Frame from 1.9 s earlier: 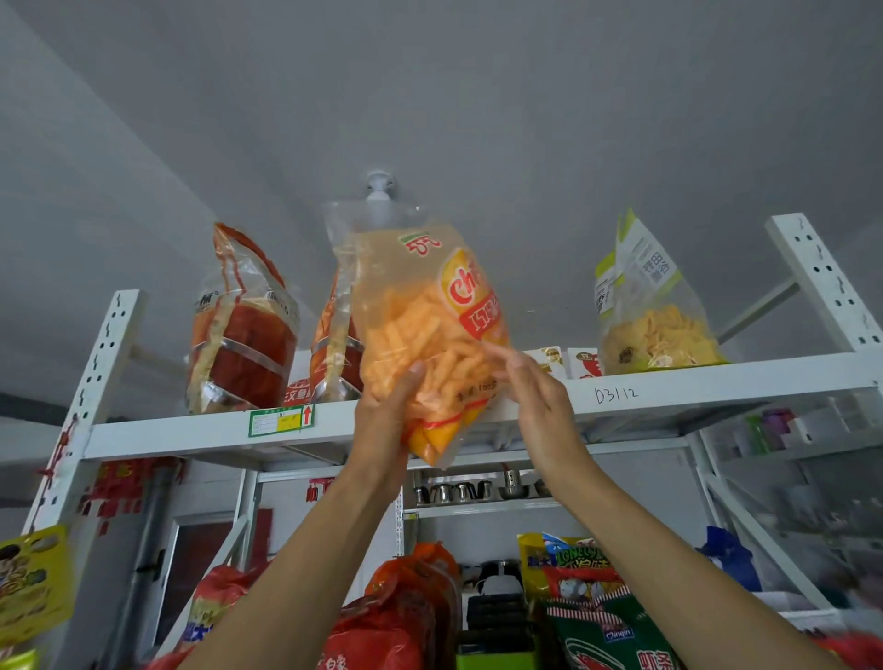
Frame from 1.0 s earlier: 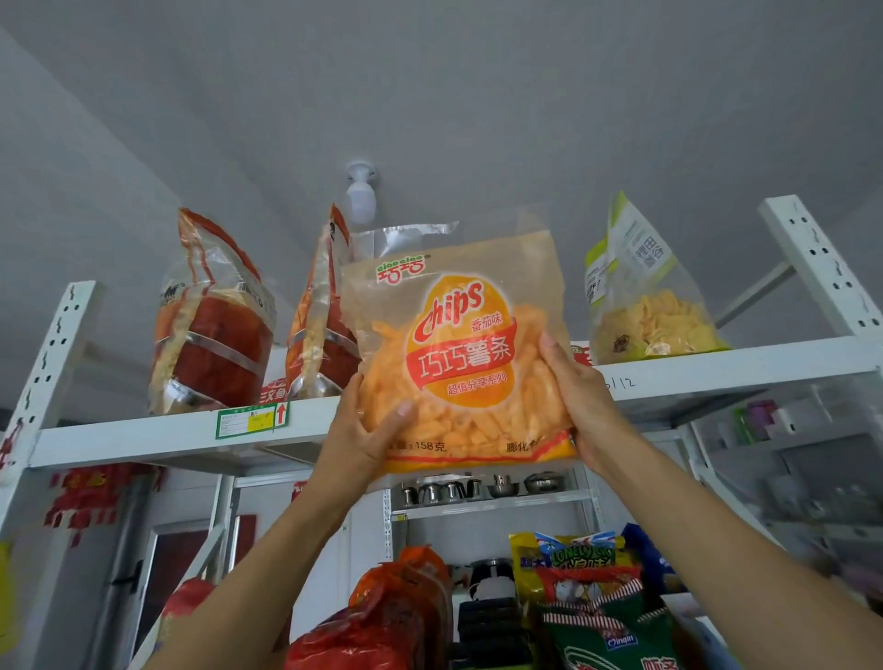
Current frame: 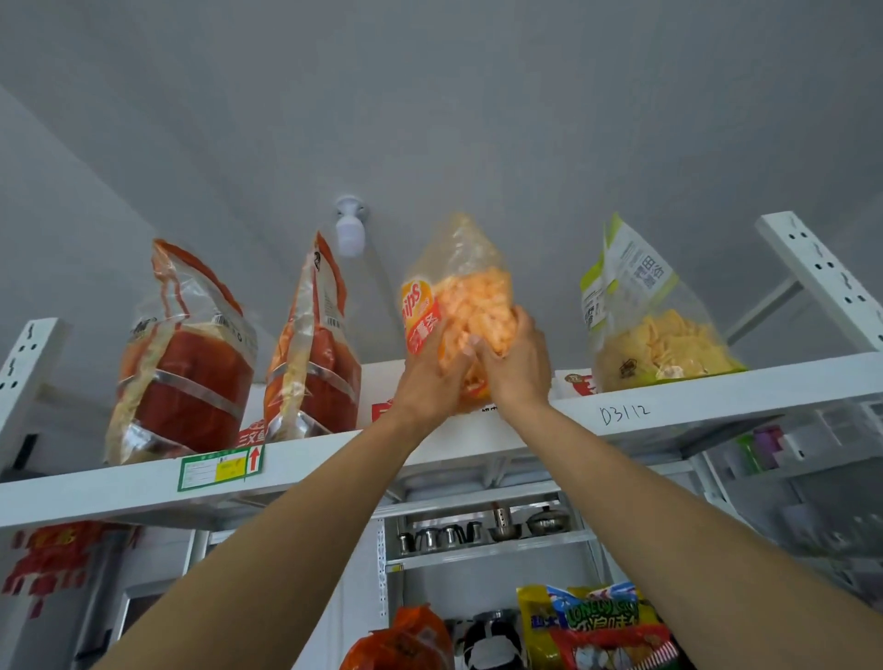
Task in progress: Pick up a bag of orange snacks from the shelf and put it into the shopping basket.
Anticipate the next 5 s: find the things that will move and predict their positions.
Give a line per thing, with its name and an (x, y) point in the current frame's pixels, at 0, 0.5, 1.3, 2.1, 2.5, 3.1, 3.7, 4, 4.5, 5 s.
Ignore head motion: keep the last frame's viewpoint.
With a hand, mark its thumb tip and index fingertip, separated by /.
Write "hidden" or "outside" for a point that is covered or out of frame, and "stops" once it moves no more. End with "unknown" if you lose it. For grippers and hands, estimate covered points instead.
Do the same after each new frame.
clear bag of orange chip sticks: (458, 315) (456, 349) (466, 351) (501, 366) (505, 369) (511, 371) stops
large orange-red barrel-print snack bag: (313, 349) (313, 349) (313, 349) (313, 349) (313, 349) (303, 349) (305, 340) (298, 329) (222, 301) (254, 336)
left hand: (475, 338)/(448, 312) (434, 368)/(434, 379) (426, 366)/(421, 379) (436, 378)/(430, 399) (429, 368)/(427, 371) (288, 388)/(261, 370) (317, 409)/(284, 402) (287, 386)/(268, 393) (190, 362)/(188, 362) (124, 468)/(175, 454)
right hand: (472, 330)/(512, 309) (482, 361)/(482, 365) (485, 368)/(484, 362) (486, 373)/(489, 375) (488, 365)/(490, 370) (328, 378)/(336, 364) (329, 397)/(316, 372) (333, 381)/(304, 365) (326, 329)/(346, 326) (348, 394)/(351, 409)

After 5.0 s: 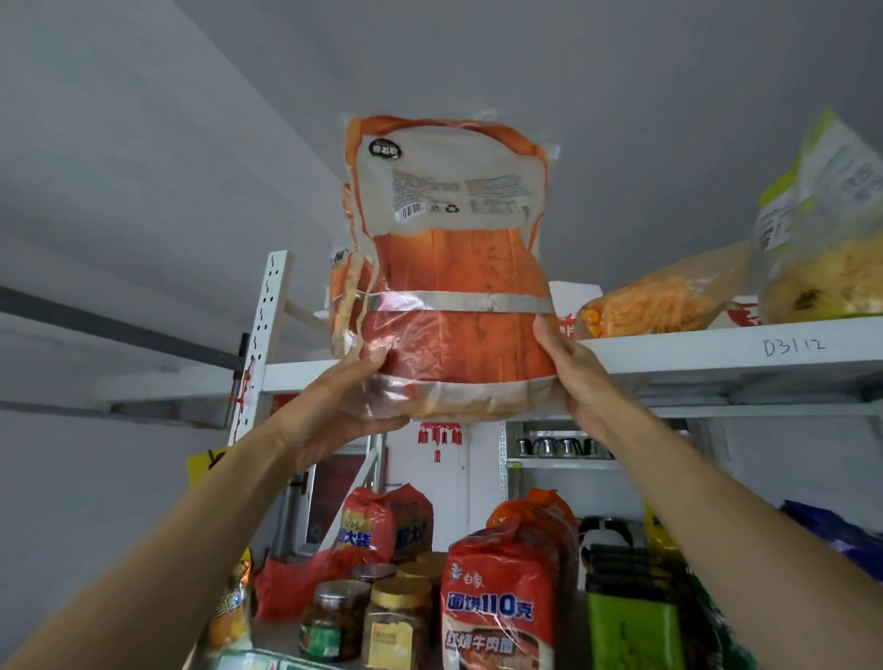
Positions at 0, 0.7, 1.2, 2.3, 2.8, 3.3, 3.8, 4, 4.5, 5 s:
large orange-red barrel-print snack bag: (453, 269) (459, 346) (454, 246) (375, 430) (403, 439) (452, 460) (433, 544) outside outside hidden
left hand: (390, 358)/(404, 352) (406, 482)/(395, 433) (438, 435)/(371, 368) (291, 474)/(356, 474) (340, 469)/(328, 452) (364, 474)/(353, 451) (320, 468)/(308, 441) (183, 483)/(207, 456) outside unknown
right hand: (528, 317)/(519, 328) (539, 468)/(514, 423) (487, 412)/(537, 349) (514, 446)/(476, 458) (529, 481)/(507, 477) (535, 490)/(487, 445) (487, 556)/(473, 525) (453, 650)/(435, 608) outside outside

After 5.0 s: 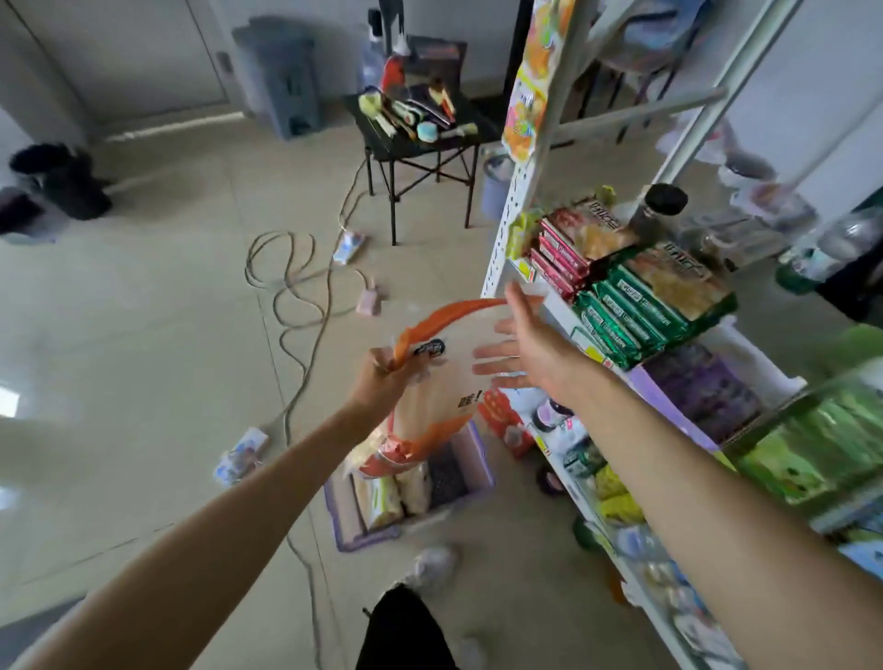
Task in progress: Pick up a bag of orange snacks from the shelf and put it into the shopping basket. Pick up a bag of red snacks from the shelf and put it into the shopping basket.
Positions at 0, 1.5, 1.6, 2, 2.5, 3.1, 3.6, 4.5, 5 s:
large orange-red barrel-print snack bag: (430, 387) (441, 424) (441, 425) (443, 418) (474, 396) hidden hidden hidden hidden
right hand: (504, 283)/(486, 332) (455, 431)/(452, 436) (450, 434)/(449, 441) (460, 426)/(458, 433) (520, 313)/(509, 308) unknown

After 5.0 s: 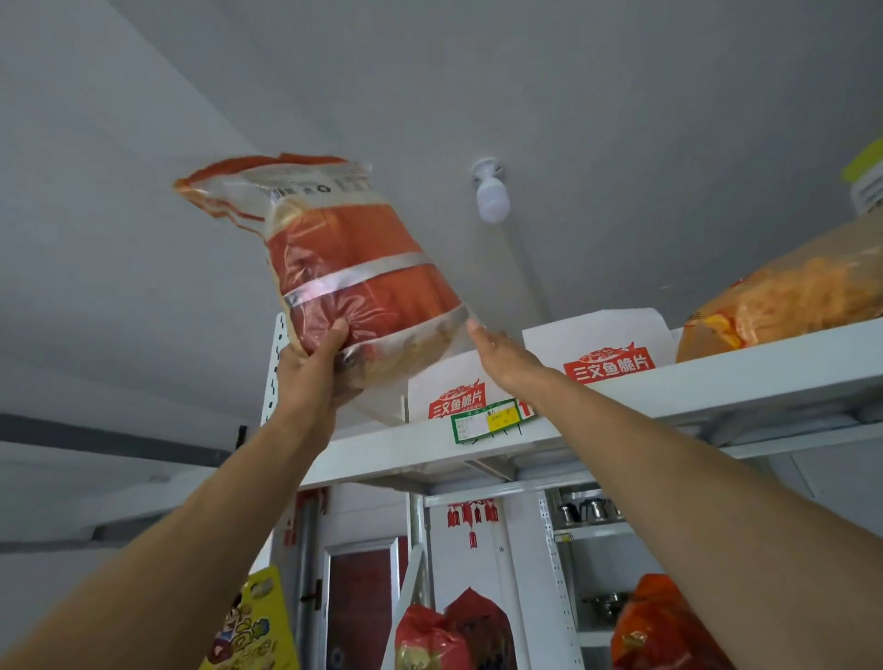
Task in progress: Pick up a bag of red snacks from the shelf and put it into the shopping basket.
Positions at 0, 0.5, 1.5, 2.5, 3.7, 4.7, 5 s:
large orange-red barrel-print snack bag: (352, 269) (365, 277) (439, 395) (472, 237) (389, 407) (280, 258) (373, 248)
left hand: (348, 322)/(343, 323) (290, 379)/(320, 383) (326, 572)/(329, 532) (507, 614)/(414, 441) (282, 568)/(292, 545) (317, 370)/(254, 340) (412, 328)/(347, 320)
right hand: (466, 317)/(476, 333) (484, 316)/(478, 366) (543, 480)/(505, 452) (425, 411)/(432, 377) (541, 509)/(490, 460) (452, 375)/(455, 328) (458, 361)/(457, 322)

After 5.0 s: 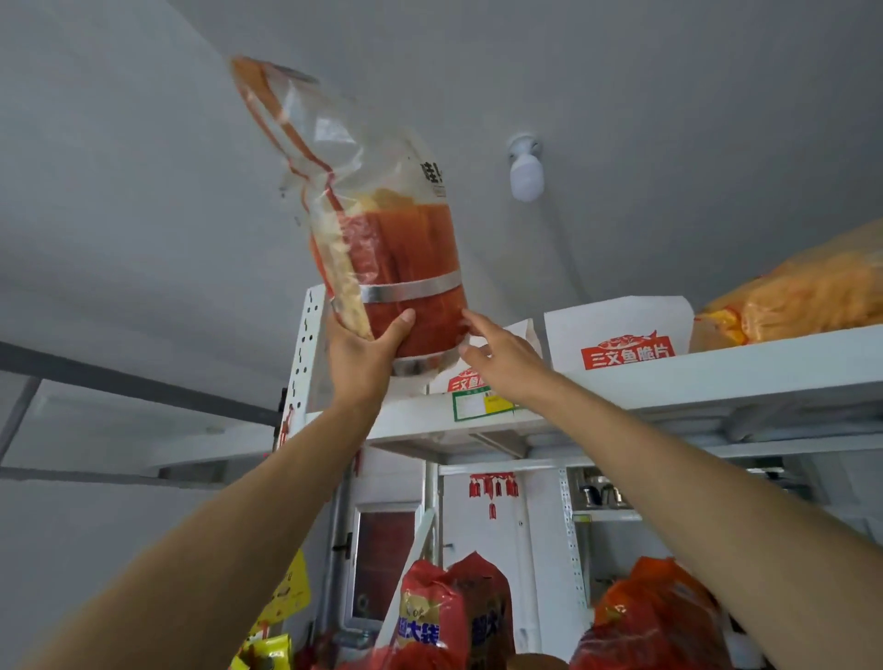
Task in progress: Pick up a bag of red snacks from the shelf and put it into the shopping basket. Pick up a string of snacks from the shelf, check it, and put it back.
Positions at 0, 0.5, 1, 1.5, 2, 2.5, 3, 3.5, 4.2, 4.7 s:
large orange-red barrel-print snack bag: (379, 235) (431, 287) (446, 305) (443, 314) (443, 314) hidden hidden hidden hidden hidden
left hand: (414, 310)/(359, 300) (453, 326)/(406, 330) (446, 337)/(419, 350) (417, 418)/(392, 400) outside outside outside outside unknown
right hand: (459, 342)/(462, 305) (469, 357)/(464, 338) (481, 361)/(472, 359) (474, 354)/(465, 349) outside/(370, 666) outside outside outside outside unknown

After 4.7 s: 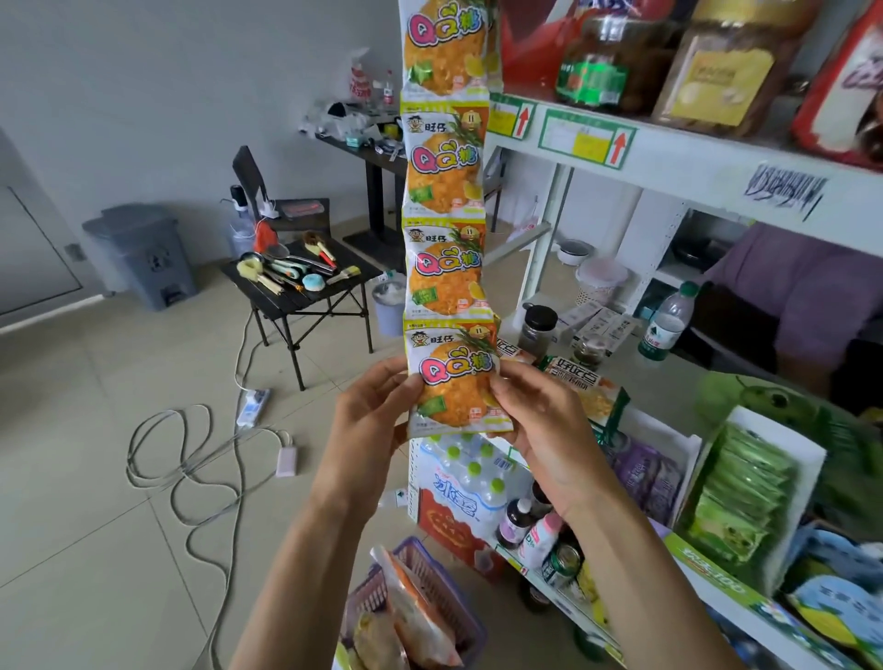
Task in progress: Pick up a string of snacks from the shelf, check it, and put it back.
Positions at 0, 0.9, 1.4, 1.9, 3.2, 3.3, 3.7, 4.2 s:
string of yellow-orange QQ candy packets: (447, 218) (432, 158) (466, 185) (508, 187) (518, 184) (517, 184) (508, 186) (508, 164)
left hand: (420, 380)/(433, 370) (435, 379)/(460, 354) (438, 352)/(465, 363) (471, 359)/(483, 325) (468, 359)/(486, 318) (467, 361)/(484, 317) (461, 362)/(485, 315) (467, 356)/(474, 326)
right hand: (492, 379)/(479, 365) (461, 389)/(467, 362) (487, 395)/(472, 360) (533, 350)/(526, 342) (558, 341)/(533, 333) (558, 342)/(534, 332) (557, 343)/(535, 330) (519, 363)/(512, 334)

